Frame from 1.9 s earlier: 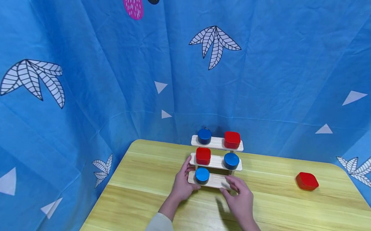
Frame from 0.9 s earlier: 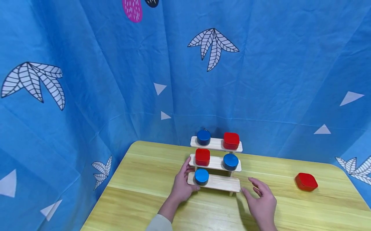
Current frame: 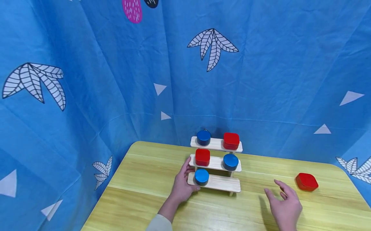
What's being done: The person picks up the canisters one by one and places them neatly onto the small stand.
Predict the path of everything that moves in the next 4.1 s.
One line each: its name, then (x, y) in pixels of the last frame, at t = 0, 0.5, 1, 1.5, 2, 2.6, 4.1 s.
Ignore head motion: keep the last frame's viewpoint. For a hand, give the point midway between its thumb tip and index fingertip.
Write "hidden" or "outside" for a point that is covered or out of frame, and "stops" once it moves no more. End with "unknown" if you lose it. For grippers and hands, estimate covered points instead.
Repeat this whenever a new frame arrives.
right hand: (270, 184) (282, 185) (292, 186) (299, 185) (302, 183) (303, 182) (302, 178)

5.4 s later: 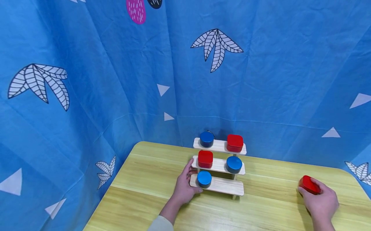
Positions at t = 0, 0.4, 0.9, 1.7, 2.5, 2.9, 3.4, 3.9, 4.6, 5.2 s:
red square canister: (311, 185) (310, 186) (307, 188) (300, 188) (287, 186) (284, 186) (281, 186) (278, 187) (272, 189) (266, 189)
right hand: (307, 181) (306, 182) (304, 184) (297, 185) (284, 185) (280, 185) (276, 186) (275, 187) (268, 188) (261, 188)

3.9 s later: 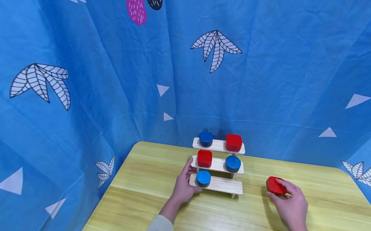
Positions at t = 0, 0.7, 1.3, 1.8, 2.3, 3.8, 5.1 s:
red square canister: (277, 186) (270, 188) (264, 188) (259, 187) (254, 186) (239, 184) (233, 183)
right hand: (273, 185) (266, 187) (260, 187) (255, 186) (251, 186) (235, 184) (230, 183)

